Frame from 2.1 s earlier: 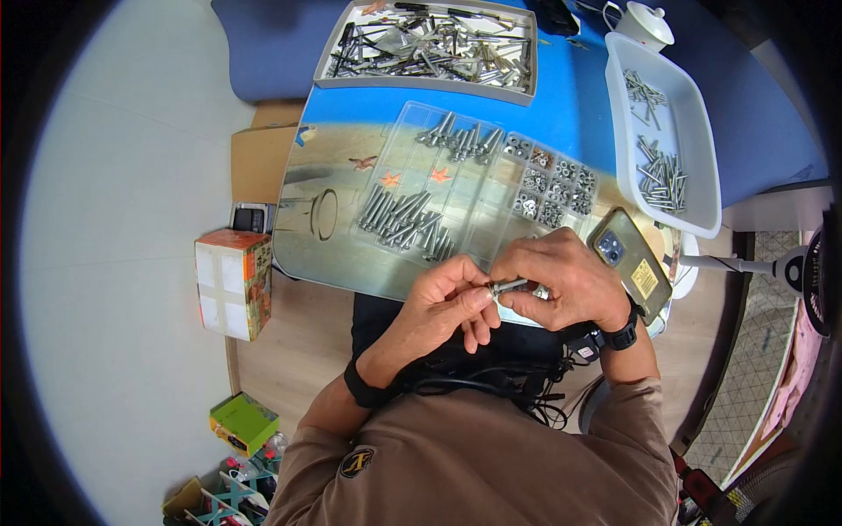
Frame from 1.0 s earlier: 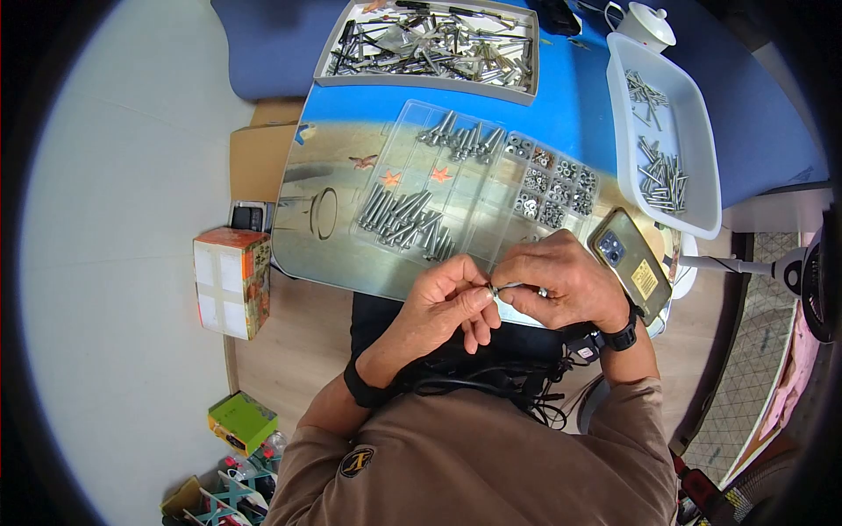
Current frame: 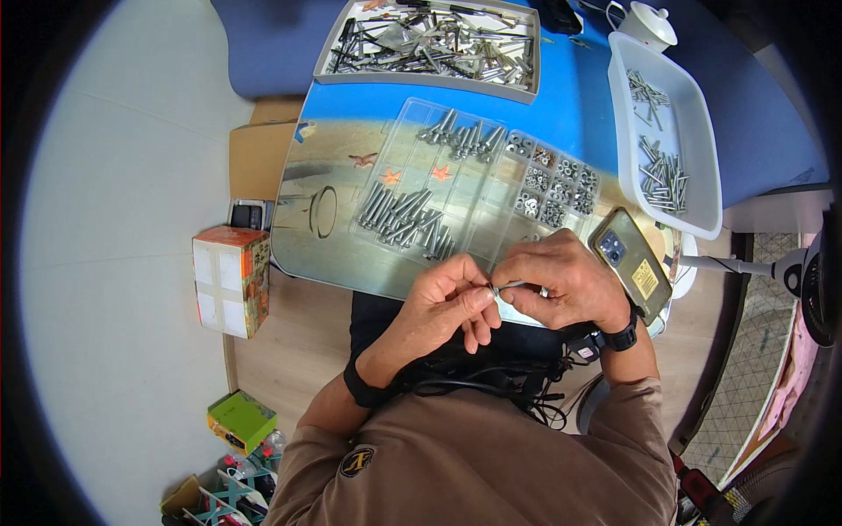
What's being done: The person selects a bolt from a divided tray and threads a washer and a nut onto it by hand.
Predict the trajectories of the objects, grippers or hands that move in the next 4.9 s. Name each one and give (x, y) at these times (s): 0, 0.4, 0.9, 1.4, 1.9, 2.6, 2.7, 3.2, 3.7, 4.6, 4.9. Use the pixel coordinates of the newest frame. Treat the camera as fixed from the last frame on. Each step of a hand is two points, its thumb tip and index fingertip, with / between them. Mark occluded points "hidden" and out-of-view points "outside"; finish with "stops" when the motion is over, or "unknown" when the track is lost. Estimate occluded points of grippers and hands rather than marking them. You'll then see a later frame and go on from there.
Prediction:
silver bolt: (508, 285) (500, 282) (493, 283) (467, 264) (377, 160) (410, 123) (415, 125) stops
small steel nut: (496, 291) (494, 287) (491, 282) hidden hidden hidden hidden hidden (413, 133) stops
left hand: (487, 288)/(485, 293) (487, 284)/(488, 290) (490, 290)/(492, 297) (452, 284)/(453, 287) (375, 173)/(379, 188) (408, 133)/(395, 141) (413, 135)/(399, 140) (415, 143)/(403, 139) (381, 172)/(381, 157) (403, 244)/(400, 226) (412, 245)/(413, 228)
right hand: (510, 294)/(504, 283) (504, 290)/(509, 280) (500, 285)/(507, 277) (506, 289)/(498, 255) (510, 304)/(507, 289) (505, 289)/(505, 282) (505, 288)/(504, 279) (500, 287)/(500, 276) (549, 234)/(546, 227) (564, 216)/(563, 207) (566, 215)/(565, 206)

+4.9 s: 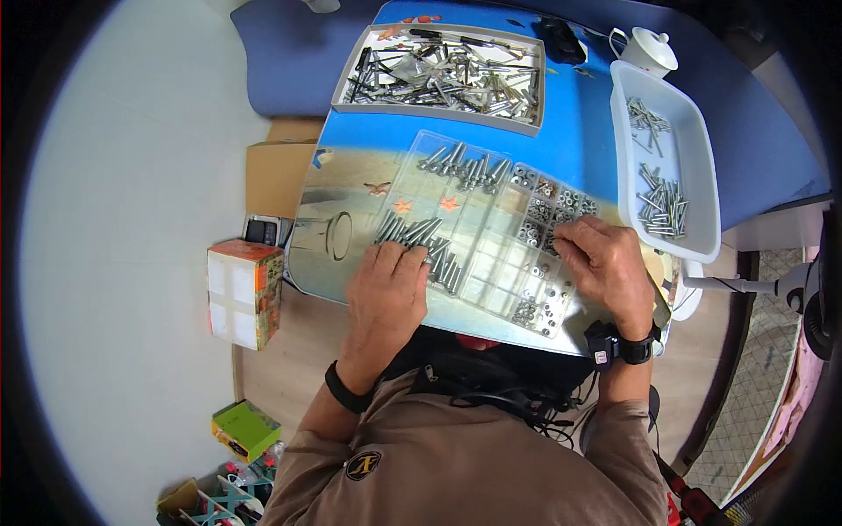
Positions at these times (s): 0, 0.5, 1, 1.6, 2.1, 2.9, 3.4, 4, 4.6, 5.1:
silver bolt: hidden hidden hidden (419, 225) (499, 286) (494, 300) (494, 299) (494, 299) (503, 293) (506, 296)
small steel washer: hidden hidden hidden hidden hidden hidden hidden (525, 173) (510, 284) (515, 292)
left hand: (421, 270)/(422, 255) (433, 265)/(431, 251) (408, 242)/(406, 229) (404, 236)/(401, 232) (492, 293)/(500, 291) (488, 302)/(492, 297) (489, 305)/(490, 296) (491, 305)/(492, 292) (493, 304)/(494, 292) (496, 308)/(498, 297)
right hand: (564, 244)/(563, 236) (563, 247)/(563, 238) (563, 246)/(563, 239) (563, 242)/(563, 233) (554, 207)/(552, 194) (528, 190)/(525, 184) (528, 191)/(523, 180) (534, 182)/(532, 175) (510, 286)/(515, 281) (518, 296)/(519, 292)

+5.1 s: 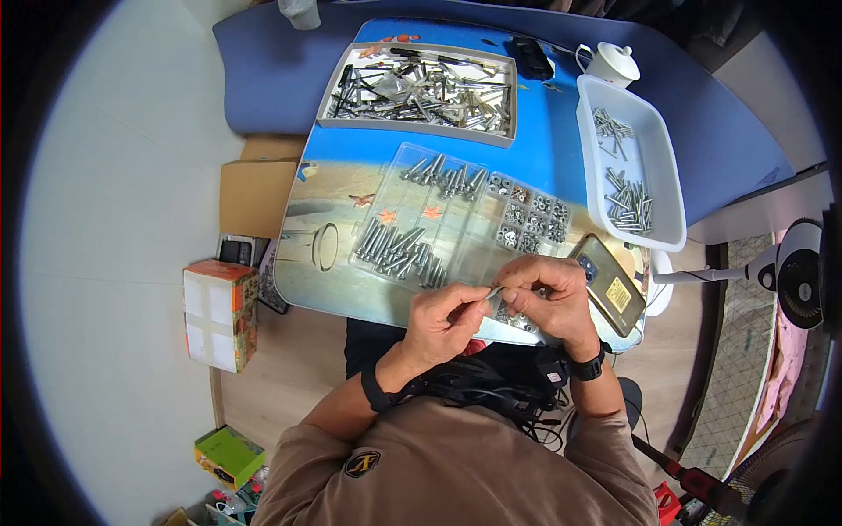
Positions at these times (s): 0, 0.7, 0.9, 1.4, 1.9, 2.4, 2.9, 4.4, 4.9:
silver bolt: (492, 293) (492, 290) (491, 291) (491, 290) (488, 305) (486, 311) (488, 314) (480, 314) (482, 315)
small steel washer: (501, 288) (495, 287) (489, 293) (484, 297) hidden hidden hidden hidden hidden
left hand: (484, 305)/(485, 295) (481, 306)/(484, 294) (483, 304)/(482, 294) (478, 304)/(472, 274) (475, 308)/(475, 282) (469, 308)/(467, 299) (473, 309)/(485, 307) stops
right hand: (505, 291)/(505, 287) (497, 294)/(499, 281) (492, 297)/(493, 275) (488, 299)/(487, 282) (481, 315)/(485, 305) (467, 314)/(469, 310) (538, 275)/(529, 256) (543, 209)/(541, 201) (547, 214)/(548, 209)

